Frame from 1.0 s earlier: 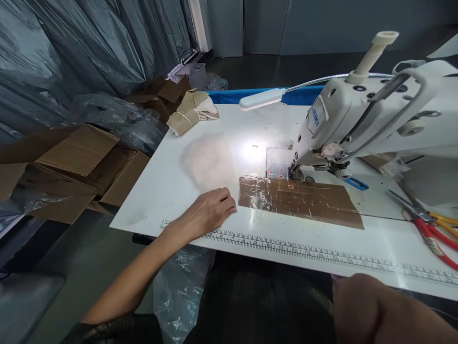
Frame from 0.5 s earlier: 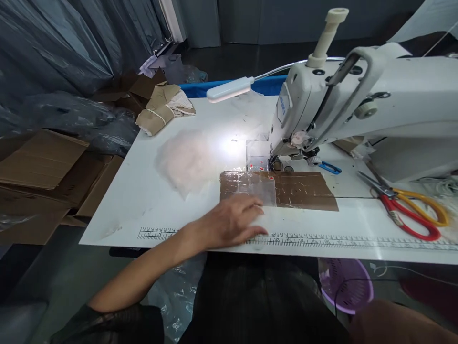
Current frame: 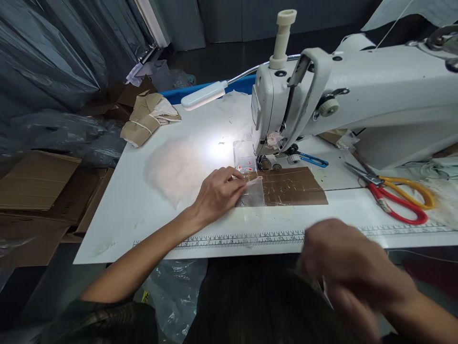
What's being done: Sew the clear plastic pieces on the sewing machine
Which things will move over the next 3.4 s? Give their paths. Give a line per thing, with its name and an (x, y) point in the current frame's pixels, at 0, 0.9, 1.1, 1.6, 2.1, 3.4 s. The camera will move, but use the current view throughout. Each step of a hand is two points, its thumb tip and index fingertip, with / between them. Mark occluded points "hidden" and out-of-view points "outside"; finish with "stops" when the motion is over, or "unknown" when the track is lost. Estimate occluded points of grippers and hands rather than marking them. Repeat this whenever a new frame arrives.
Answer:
thin translucent plastic piece: (247, 196) (250, 192) (262, 194) (257, 194) (253, 192) (236, 186)
left hand: (248, 189)/(246, 189) (234, 178)/(237, 175) (256, 190)/(261, 193) (257, 180)/(254, 184) (245, 188)/(247, 175) (227, 183)/(234, 166)
right hand: (302, 253)/(288, 246) (274, 175)/(267, 169) (279, 174)/(270, 171) (267, 181)/(261, 179) (265, 185)/(264, 186) (245, 173)/(248, 180)

